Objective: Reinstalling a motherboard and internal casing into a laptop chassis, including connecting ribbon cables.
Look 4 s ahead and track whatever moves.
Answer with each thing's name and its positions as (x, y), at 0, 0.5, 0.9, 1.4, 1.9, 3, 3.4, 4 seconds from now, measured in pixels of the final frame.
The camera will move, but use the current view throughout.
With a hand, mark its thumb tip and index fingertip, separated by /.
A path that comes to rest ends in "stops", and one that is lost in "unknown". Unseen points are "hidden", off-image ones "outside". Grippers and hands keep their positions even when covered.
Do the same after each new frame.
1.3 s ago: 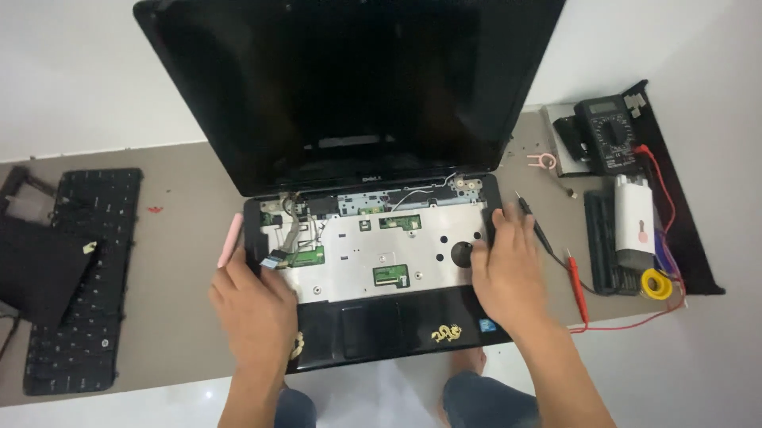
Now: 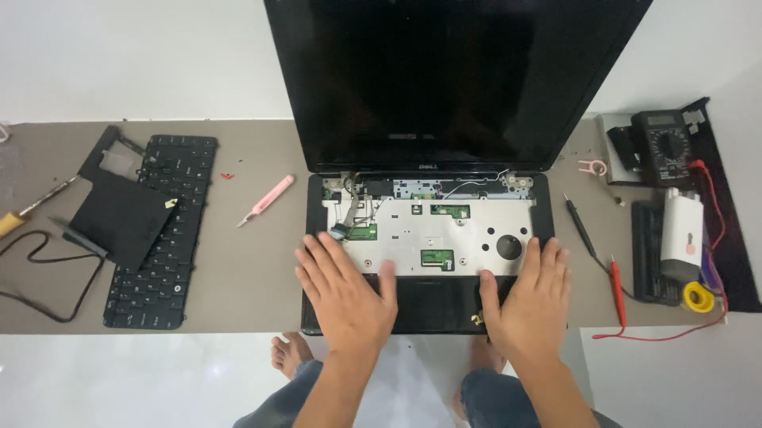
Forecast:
left hand: (381, 261)/(319, 234) (393, 262)/(324, 236) (422, 253)/(377, 210) (437, 259)/(422, 214) (431, 264)/(416, 215) (355, 221)/(336, 216) (338, 215)/(335, 222) (335, 227)/(335, 215)
right hand: (486, 273)/(534, 241) (413, 282)/(454, 241) (431, 266)/(457, 235) (443, 251)/(464, 213) (444, 254)/(461, 214) (451, 225)/(452, 208) (423, 234)/(417, 220) (362, 216)/(357, 206)

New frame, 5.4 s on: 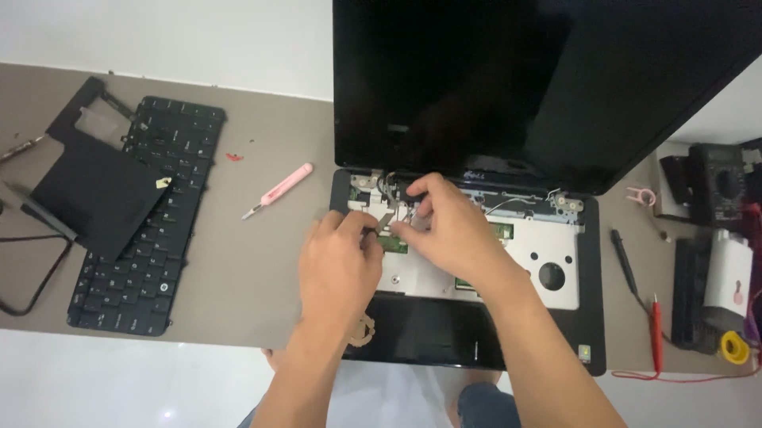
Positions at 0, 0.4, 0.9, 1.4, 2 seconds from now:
right hand: (401, 233)/(412, 198) (388, 229)/(411, 198) (385, 227)/(412, 199) (398, 220)/(402, 198) (389, 225)/(402, 202)

